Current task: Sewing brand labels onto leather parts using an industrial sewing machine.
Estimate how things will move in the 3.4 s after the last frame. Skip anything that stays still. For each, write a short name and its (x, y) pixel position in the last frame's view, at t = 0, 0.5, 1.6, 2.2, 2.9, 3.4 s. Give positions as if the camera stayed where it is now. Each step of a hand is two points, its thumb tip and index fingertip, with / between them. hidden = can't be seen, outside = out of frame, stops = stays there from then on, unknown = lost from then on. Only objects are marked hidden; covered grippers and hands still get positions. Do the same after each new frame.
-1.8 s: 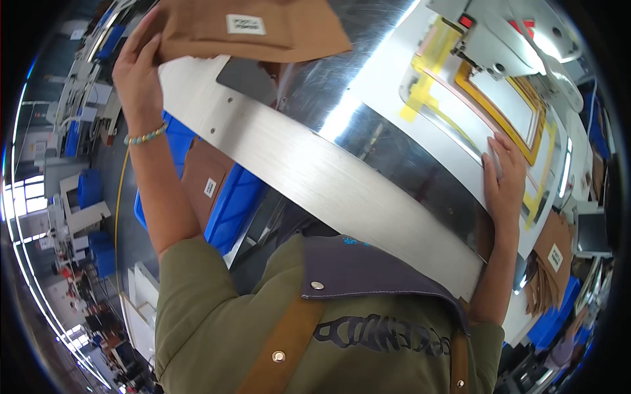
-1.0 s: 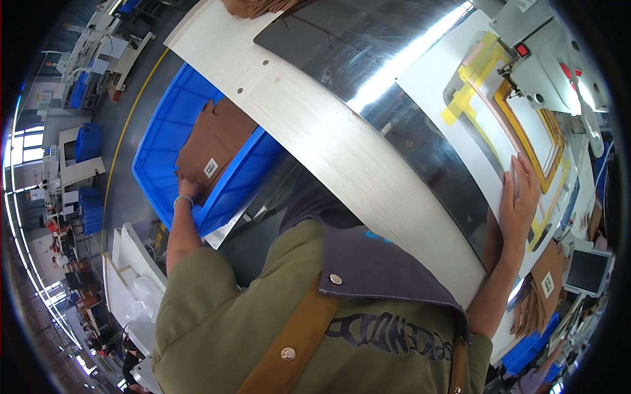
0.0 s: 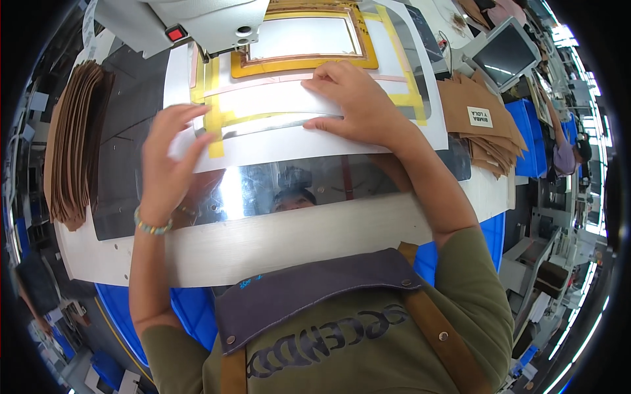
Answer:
white backing strip: (286, 101) (288, 101) (302, 48) (297, 54) (303, 48) (305, 46)
left hand: (203, 139)/(200, 112) (259, 118)/(249, 103) (236, 98)/(232, 81) (249, 107)/(236, 79) (243, 104)/(235, 77) (242, 103)/(235, 76)
right hand: (309, 121)/(309, 84) (315, 111)/(302, 91) (316, 34)/(310, 35) (278, 61)/(278, 54) (353, 50)/(352, 51) (352, 46)/(352, 46)

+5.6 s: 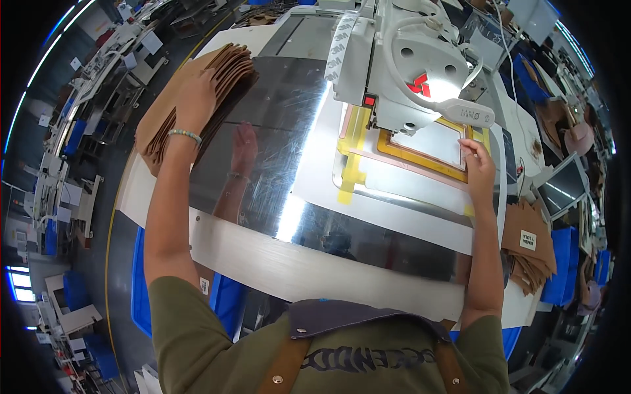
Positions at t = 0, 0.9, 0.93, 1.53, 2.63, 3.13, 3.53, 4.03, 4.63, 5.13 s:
large brown leather panel: hidden hidden hidden (185, 98) (186, 92) (286, 138) (291, 137) (418, 142) (447, 150) (445, 148)
stack of brown leather panels: (192, 106) (193, 103) (193, 105) (206, 111) stops
left hand: (212, 81)/(211, 72) (174, 105)/(177, 96) (173, 109)/(175, 99) (196, 107)/(193, 101) (199, 80)/(197, 77) (277, 182)/(284, 168) (206, 189)/(209, 181) (309, 148)/(326, 136) (338, 161)/(351, 141) (334, 159)/(345, 137)
right hand: (466, 152)/(459, 145) (463, 154)/(456, 148) (463, 155)/(456, 149) (458, 156)/(450, 152) (463, 157)/(456, 150) (356, 183)/(354, 177) (348, 173)/(345, 173) (455, 192)/(456, 192) (472, 207)/(482, 190) (468, 207)/(477, 187)

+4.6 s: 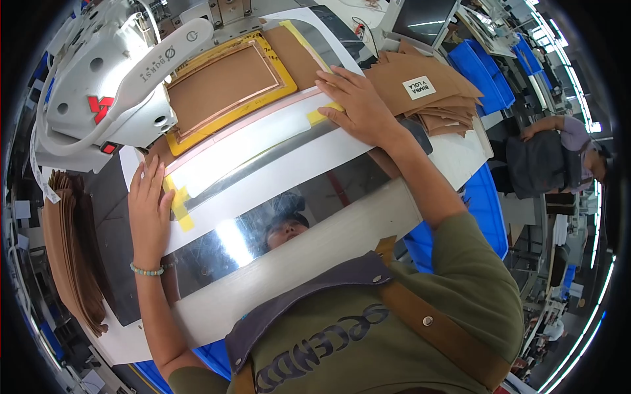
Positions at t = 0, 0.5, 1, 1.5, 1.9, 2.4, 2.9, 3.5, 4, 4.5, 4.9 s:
large brown leather panel: (232, 91) (230, 90) (199, 106) (207, 103) (241, 89) stops
brown pocket piece with white brand label: (417, 86) (417, 86) (417, 86) (417, 86) (417, 86) (412, 87) (232, 79) (213, 98) (212, 96) (221, 93) (222, 93)
left hand: (167, 191)/(162, 165) (163, 193)/(155, 166) (168, 191)/(156, 167) (171, 192)/(159, 170) (157, 196)/(153, 171) (152, 197)/(147, 172) (161, 156)/(158, 142) (172, 136)/(179, 114) (139, 143)/(136, 127) (169, 121)/(172, 104) (163, 123)/(168, 103)

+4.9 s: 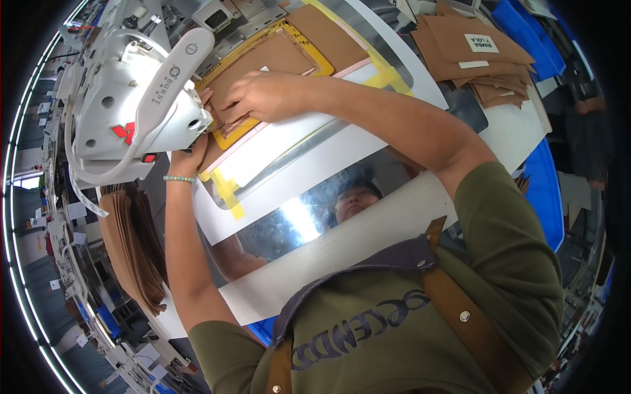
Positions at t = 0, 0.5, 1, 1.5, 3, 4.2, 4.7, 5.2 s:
large brown leather panel: (271, 77) (271, 77) (271, 77) (271, 77) (273, 128) (273, 129) (283, 122) (291, 119)
brown pocket piece with white brand label: (259, 81) (255, 80) (258, 78) (268, 98) (280, 123) (274, 126) (278, 122) (283, 121)
left hand: (205, 118)/(207, 98) (208, 107)/(209, 91) (206, 104)/(211, 97) (193, 138)/(188, 130) (268, 158)/(260, 127) (306, 132)/(295, 103) (314, 116)/(301, 90) (297, 120)/(291, 98)
right hand: (249, 116)/(230, 126) (246, 114)/(229, 121) (243, 112)/(229, 121) (241, 107)/(227, 113) (339, 81)/(311, 75) (325, 82)/(307, 80) (328, 81)/(308, 81) (384, 70)/(363, 68)

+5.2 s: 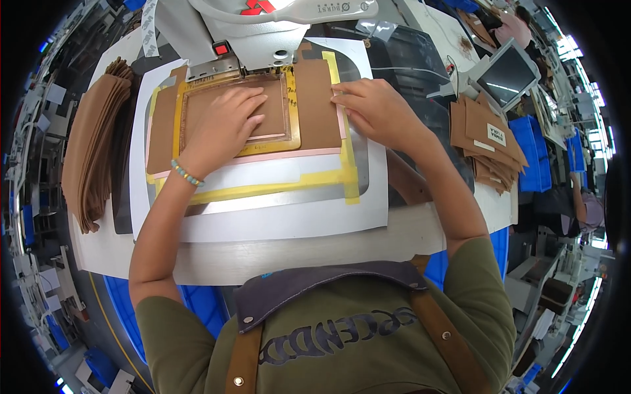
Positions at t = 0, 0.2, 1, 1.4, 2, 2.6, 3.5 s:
large brown leather panel: (239, 113) (240, 111) (241, 111) (240, 107) (236, 87) (240, 77) (254, 73)
brown pocket piece with white brand label: (235, 112) (238, 112) (234, 113) (232, 110) (225, 91) (232, 80) (232, 80)
left hand: (256, 118)/(261, 98) (239, 135)/(249, 113) (260, 155)/(274, 128) (258, 147)/(271, 122) (257, 115)/(266, 93) (169, 109)/(170, 91) (177, 111)/(181, 92)
right hand: (351, 110)/(335, 100) (331, 116)/(311, 107) (316, 117)/(296, 104) (348, 100)/(339, 94) (345, 102)/(336, 97) (345, 106)/(334, 99) (267, 149)/(252, 134)

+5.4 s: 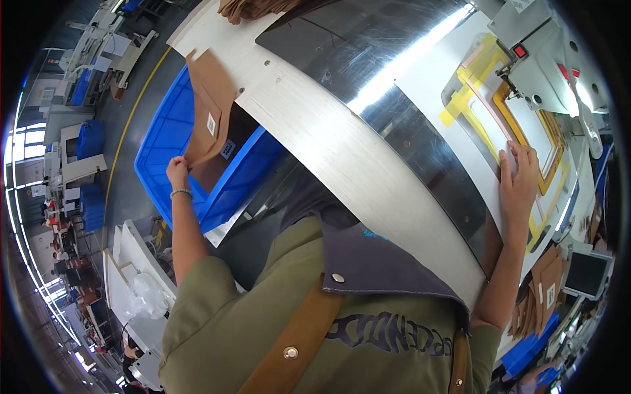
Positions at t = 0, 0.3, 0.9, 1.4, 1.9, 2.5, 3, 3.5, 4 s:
large brown leather panel: (209, 110) (223, 139) (224, 141) (213, 149) hidden hidden hidden hidden hidden
brown pocket piece with white brand label: (211, 122) (226, 150) (229, 151) (221, 155) hidden hidden hidden hidden hidden
white backing strip: hidden hidden hidden hidden (490, 138) (494, 148) (489, 147) (521, 133) (516, 135)
left hand: (181, 160)/(181, 156) (196, 172)/(200, 165) (212, 175)/(215, 173) (176, 140)/(171, 139) (454, 127)/(477, 110) (478, 132)/(479, 120) (479, 125)/(477, 119) (469, 115)/(478, 95) (469, 120)/(474, 94)
right hand: (506, 153)/(512, 146) (507, 154)/(513, 146) (508, 152)/(513, 142) (505, 154)/(511, 144) (498, 163)/(505, 150) (498, 166)/(504, 156) (494, 142)/(498, 137) (536, 141)/(533, 136) (511, 120)/(511, 117)

